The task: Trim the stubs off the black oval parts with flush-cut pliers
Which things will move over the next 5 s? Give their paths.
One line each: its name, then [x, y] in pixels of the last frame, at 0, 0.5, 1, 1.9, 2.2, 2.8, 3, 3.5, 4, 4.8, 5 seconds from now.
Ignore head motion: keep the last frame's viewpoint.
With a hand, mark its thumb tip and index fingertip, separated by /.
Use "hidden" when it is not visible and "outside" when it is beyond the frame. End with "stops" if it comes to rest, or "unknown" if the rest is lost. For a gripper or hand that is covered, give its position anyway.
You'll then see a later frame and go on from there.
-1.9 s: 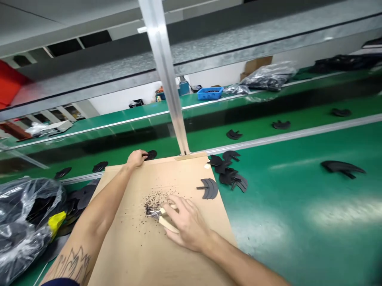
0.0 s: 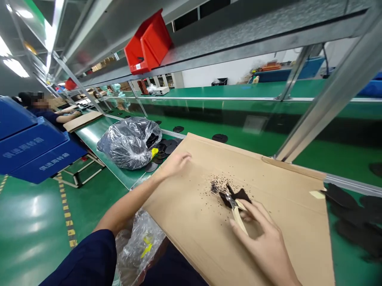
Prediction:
cream-handled flush-cut pliers: [235, 209] [243, 208] [236, 217] [229, 221] [229, 219] [229, 221] [228, 220] [225, 222] [226, 220] [234, 215] [234, 215]
black curved part with stem: [234, 197] [237, 199] [239, 200] [228, 200] [229, 200] [224, 199] [224, 200] [223, 203] [222, 202] [210, 194] [210, 193]
flat black oval plate: hidden [168, 146] [219, 179] [223, 196] [224, 197] [222, 198] [223, 199] [221, 202] [221, 202] [214, 192] [213, 192]
left hand: [188, 158]/[191, 160] [174, 142]/[174, 142] [218, 179]/[216, 174] [224, 196]/[228, 192] [224, 197]/[231, 190] [224, 203]/[231, 190] [225, 204]/[231, 196] [224, 204]/[230, 201] [226, 207]/[233, 200] [217, 189]/[224, 187] [217, 189]/[224, 187]
right hand: [232, 216]/[233, 200] [238, 212]/[239, 198] [234, 221]/[237, 201] [226, 229]/[227, 206] [225, 228]/[226, 204] [225, 230]/[226, 205] [226, 230]/[226, 205] [223, 232]/[222, 207] [224, 231]/[224, 205] [230, 221]/[231, 202] [230, 222]/[230, 202]

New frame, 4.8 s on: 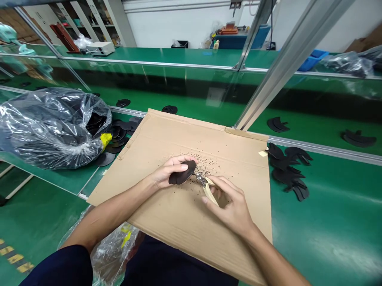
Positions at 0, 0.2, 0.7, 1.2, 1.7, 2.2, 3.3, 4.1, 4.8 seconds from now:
cream-handled flush-cut pliers: [207, 187] [207, 187] [206, 186] [213, 175] [214, 176] [208, 181] [208, 184] [214, 177] [205, 189]
black curved part with stem: [182, 172] [182, 172] [182, 172] [185, 181] [189, 168] [189, 166] [189, 169] [186, 182] [199, 173]
flat black oval plate: [186, 169] [185, 169] [186, 169] [188, 178] [190, 164] [190, 163] [193, 167] [190, 176] [195, 172]
left hand: [189, 166]/[195, 161] [189, 166]/[195, 161] [189, 167]/[195, 163] [194, 177]/[201, 168] [191, 160]/[188, 157] [189, 163]/[190, 156] [192, 167]/[194, 164] [193, 176]/[202, 164] [198, 172]/[192, 168]
right hand: [203, 193]/[204, 175] [203, 194]/[202, 175] [204, 192]/[201, 176] [214, 180]/[213, 167] [214, 179]/[216, 167] [209, 186]/[209, 170] [209, 188]/[206, 174] [215, 179]/[215, 166] [202, 195]/[201, 178]

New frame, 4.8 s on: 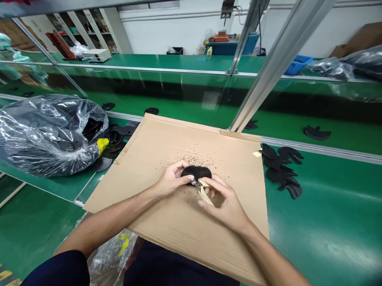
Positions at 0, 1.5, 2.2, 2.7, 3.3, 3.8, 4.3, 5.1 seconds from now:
cream-handled flush-cut pliers: [202, 190] [203, 187] [221, 184] [214, 182] [219, 179] [215, 182] [206, 186] [197, 196]
black curved part with stem: [196, 175] [205, 118] [178, 114] stops
black curved part with stem: [251, 125] [251, 125] [228, 122] [205, 178] [208, 174] [203, 179] [195, 178] [194, 178]
flat black oval plate: hidden hidden hidden hidden [126, 130] [171, 134] [189, 161] [193, 174]
left hand: [194, 173]/[189, 170] [217, 120]/[215, 119] [234, 115]/[230, 112] [199, 172]/[199, 165] [132, 125]/[131, 126] [164, 127]/[177, 132] [188, 160]/[189, 155] [194, 171]/[199, 165]
right hand: [199, 197]/[198, 179] [201, 195]/[209, 180] [214, 191]/[226, 174] [209, 186]/[205, 172] [213, 183]/[209, 169] [211, 188]/[205, 172] [202, 193]/[202, 178] [195, 207]/[193, 186]

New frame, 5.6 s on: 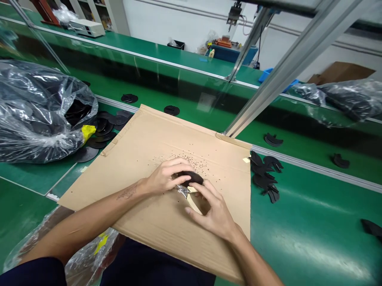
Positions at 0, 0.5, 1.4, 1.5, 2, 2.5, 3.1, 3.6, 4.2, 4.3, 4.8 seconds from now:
cream-handled flush-cut pliers: [189, 195] [187, 197] [188, 200] [189, 200] [206, 184] [194, 189] [192, 190] [202, 180] [203, 179] [201, 179] [198, 183]
black curved part with stem: [191, 179] [187, 178] [186, 181] [187, 181] [178, 171] [169, 177] [167, 180] [169, 177] [180, 159] [180, 159] [183, 169]
flat black oval plate: [189, 177] [185, 177] [185, 180] [185, 180] [179, 167] [173, 174] [172, 177] [173, 174] [181, 157] [181, 157] [184, 167]
left hand: [190, 175]/[196, 171] [192, 183]/[197, 175] [191, 185]/[198, 179] [191, 186]/[199, 177] [181, 163]/[180, 161] [177, 171]/[176, 172] [177, 175]/[176, 177] [178, 173]/[184, 173] [181, 158]/[182, 150] [181, 159]/[183, 147] [187, 168]/[190, 158]
right hand: [186, 205]/[187, 183] [187, 205]/[186, 184] [187, 207]/[186, 185] [187, 207]/[187, 185] [199, 191]/[202, 170] [193, 195]/[190, 177] [190, 197]/[187, 179] [201, 185]/[201, 173] [203, 181]/[206, 169] [200, 184]/[204, 171] [196, 188]/[198, 174]

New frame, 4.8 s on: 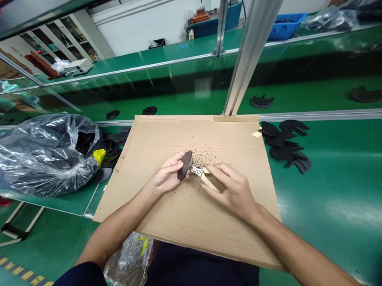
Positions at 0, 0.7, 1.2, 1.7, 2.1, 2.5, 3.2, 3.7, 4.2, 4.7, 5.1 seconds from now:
cream-handled flush-cut pliers: [204, 175] [204, 173] [211, 168] [210, 178] [208, 175] [204, 180] [210, 180] [208, 178] [217, 181] [221, 176] [232, 165]
black curved part with stem: [184, 165] [183, 169] [185, 167] [189, 170] [195, 160] [195, 163] [181, 109] [175, 111] [167, 111] stops
black curved part with stem: [261, 102] [261, 102] [261, 102] [261, 102] [261, 102] [261, 102] [261, 102] [261, 102] [261, 102] [261, 100] [220, 100]
left hand: [186, 163]/[190, 153] [182, 165]/[186, 154] [186, 163]/[187, 153] [189, 170]/[190, 174] [180, 161]/[187, 154] [192, 166]/[191, 160] [181, 103]/[179, 103] [174, 105]/[172, 104] [212, 109]/[215, 107] [241, 99]/[237, 100] [199, 108]/[196, 102]
right hand: [203, 181]/[200, 166] [207, 176]/[203, 167] [211, 170]/[210, 157] [211, 183]/[197, 174] [207, 185]/[200, 169] [201, 190]/[196, 174] [204, 191]/[201, 172] [206, 189]/[202, 170] [213, 197]/[208, 171] [218, 192]/[213, 166] [229, 169]/[220, 154]

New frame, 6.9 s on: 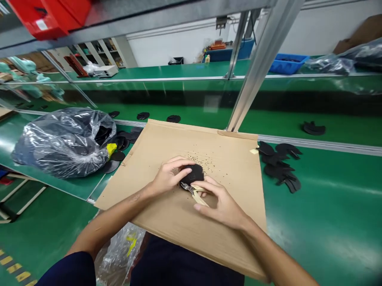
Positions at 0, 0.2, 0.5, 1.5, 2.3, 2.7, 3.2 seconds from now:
black curved part with stem: [194, 176] [193, 173] [189, 174] [186, 171] [185, 175] [184, 168] [181, 170]
flat black oval plate: [192, 173] [193, 176] [191, 179] [188, 176] [187, 179] [187, 173] [183, 174]
left hand: [190, 168]/[195, 164] [188, 171]/[198, 166] [190, 176]/[198, 168] [193, 179]/[198, 166] [193, 179]/[197, 175] [188, 175]/[195, 169] [190, 171]/[191, 168]

